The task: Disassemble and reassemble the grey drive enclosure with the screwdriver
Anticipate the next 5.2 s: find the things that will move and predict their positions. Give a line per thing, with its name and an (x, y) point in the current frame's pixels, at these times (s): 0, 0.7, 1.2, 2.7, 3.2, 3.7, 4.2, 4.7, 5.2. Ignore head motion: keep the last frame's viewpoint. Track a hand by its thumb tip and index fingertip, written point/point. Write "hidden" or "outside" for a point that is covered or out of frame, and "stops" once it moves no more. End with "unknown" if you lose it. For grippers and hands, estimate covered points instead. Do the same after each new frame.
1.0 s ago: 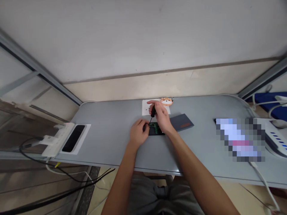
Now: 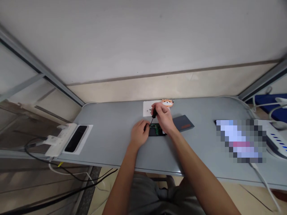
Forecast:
black and yellow screwdriver: (154, 114) (161, 114) (175, 115) (185, 133) (183, 115) (171, 111) (165, 115) (171, 113) (171, 116)
grey drive enclosure shell: (183, 124) (183, 124) (183, 124) (161, 129) (158, 130) (157, 130) (157, 130) (156, 128) (153, 128)
left hand: (147, 125)/(150, 126) (146, 125)/(151, 126) (143, 122)/(147, 119) (145, 124)/(149, 119) (148, 125)/(150, 122) (156, 136)/(154, 122) (157, 137)/(153, 123) (153, 128)/(150, 124) (147, 122)/(146, 126)
right hand: (158, 103)/(155, 108) (157, 102)/(163, 106) (166, 110)/(163, 107) (166, 134)/(161, 127) (178, 111)/(173, 114) (183, 105)/(171, 111) (170, 110)/(164, 114) (182, 105)/(170, 112) (182, 105)/(170, 114)

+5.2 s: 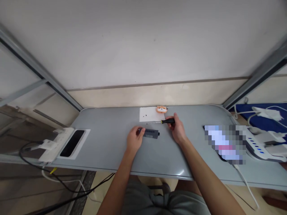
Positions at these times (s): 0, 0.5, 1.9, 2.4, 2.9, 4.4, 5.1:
black and yellow screwdriver: (166, 121) (164, 124) (160, 120) (159, 120) (160, 119) (177, 121) (177, 121)
grey drive enclosure shell: (149, 133) (152, 132) (152, 133) (152, 133) (152, 133) (155, 125) (155, 125)
left hand: (144, 127)/(143, 131) (149, 132)/(145, 126) (146, 131)/(144, 133) (143, 131)/(144, 132) (144, 132)/(145, 132) (156, 124)/(158, 125) (156, 123)/(157, 125)
right hand: (175, 112)/(165, 119) (171, 113)/(163, 122) (163, 116)/(158, 118) (162, 116)/(158, 119) (164, 115)/(159, 118) (182, 112)/(180, 119) (183, 112)/(181, 119)

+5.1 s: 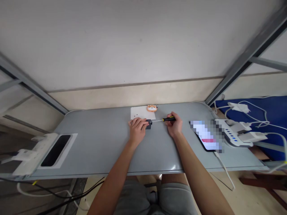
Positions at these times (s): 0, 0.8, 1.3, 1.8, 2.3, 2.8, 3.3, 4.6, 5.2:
black and yellow screwdriver: (166, 119) (166, 119) (166, 118) (152, 115) (149, 118) (153, 116) (159, 114) (162, 113) (161, 120)
grey drive enclosure shell: (145, 124) (145, 124) (146, 124) (143, 124) (144, 125) (145, 126) (149, 124) (151, 127) (149, 129)
left hand: (146, 122)/(148, 124) (147, 123)/(149, 123) (146, 124)/(150, 124) (132, 121)/(136, 118) (135, 122)/(137, 122) (144, 126)/(143, 123) (143, 122)/(141, 121) (147, 129)/(146, 126) (136, 119)/(141, 126)
right hand: (171, 110)/(170, 117) (170, 110)/(170, 117) (172, 110)/(170, 116) (155, 115)/(153, 114) (151, 118)/(149, 117) (156, 114)/(154, 115) (165, 110)/(160, 112) (168, 110)/(164, 112) (167, 115)/(166, 117)

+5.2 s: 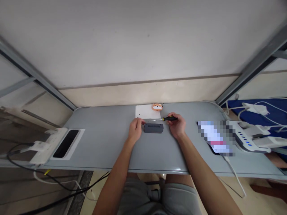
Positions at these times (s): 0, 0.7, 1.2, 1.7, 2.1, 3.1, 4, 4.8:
black and yellow screwdriver: (166, 119) (164, 120) (164, 120) (164, 121) (159, 116) (151, 119) (164, 118) (162, 118)
grey drive enclosure shell: (153, 128) (153, 128) (153, 128) (153, 128) (152, 128) (149, 127) (142, 124) (142, 125)
left hand: (140, 117)/(145, 124) (143, 122)/(145, 125) (143, 124)/(146, 126) (142, 124)/(147, 126) (140, 124)/(145, 127) (142, 125)/(147, 126) (139, 123)/(142, 121) (141, 124)/(145, 122)
right hand: (172, 114)/(171, 116) (169, 115)/(169, 118) (169, 115)/(168, 117) (169, 114)/(168, 117) (164, 113)/(160, 115) (154, 119)/(151, 117) (169, 112)/(168, 116) (167, 112)/(165, 116)

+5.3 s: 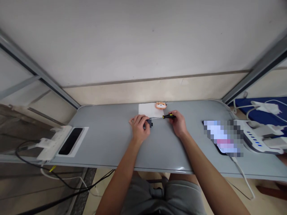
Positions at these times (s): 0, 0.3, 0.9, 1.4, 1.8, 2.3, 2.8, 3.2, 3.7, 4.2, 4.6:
black and yellow screwdriver: (166, 116) (167, 116) (176, 112) (177, 113) (176, 120) (181, 132) (181, 132) (169, 132) (166, 133) (168, 135) (182, 133)
grey drive enclosure shell: (146, 124) (146, 123) (149, 121) (155, 123) (156, 125) stops
right hand: (171, 110)/(170, 115) (172, 111)/(171, 114) (179, 109)/(179, 111) (182, 107)/(179, 110) (186, 114)/(181, 118) (190, 124)/(185, 129) (190, 124)/(186, 129) (173, 129)/(172, 129) (169, 132)/(168, 131) (173, 131)/(171, 133) (191, 125)/(186, 130)

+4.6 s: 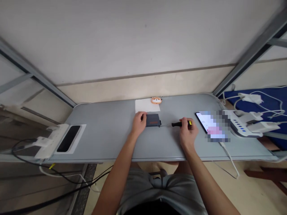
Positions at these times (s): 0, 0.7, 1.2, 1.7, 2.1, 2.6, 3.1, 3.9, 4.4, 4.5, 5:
left hand: (145, 114)/(148, 115) (153, 123)/(158, 121) (153, 122)/(158, 122) (148, 119)/(153, 120) (148, 119)/(153, 120) (148, 119)/(153, 121) (148, 119)/(153, 121) (158, 119)/(156, 122) (141, 107)/(141, 107) (141, 108)/(141, 109) (146, 124)/(146, 120)
right hand: (183, 116)/(180, 122) (182, 116)/(179, 122) (183, 116)/(180, 122) (182, 117)/(179, 122) (181, 120)/(178, 125) (181, 120)/(177, 125) (182, 119)/(179, 124) (193, 117)/(186, 122) (190, 117)/(186, 121) stops

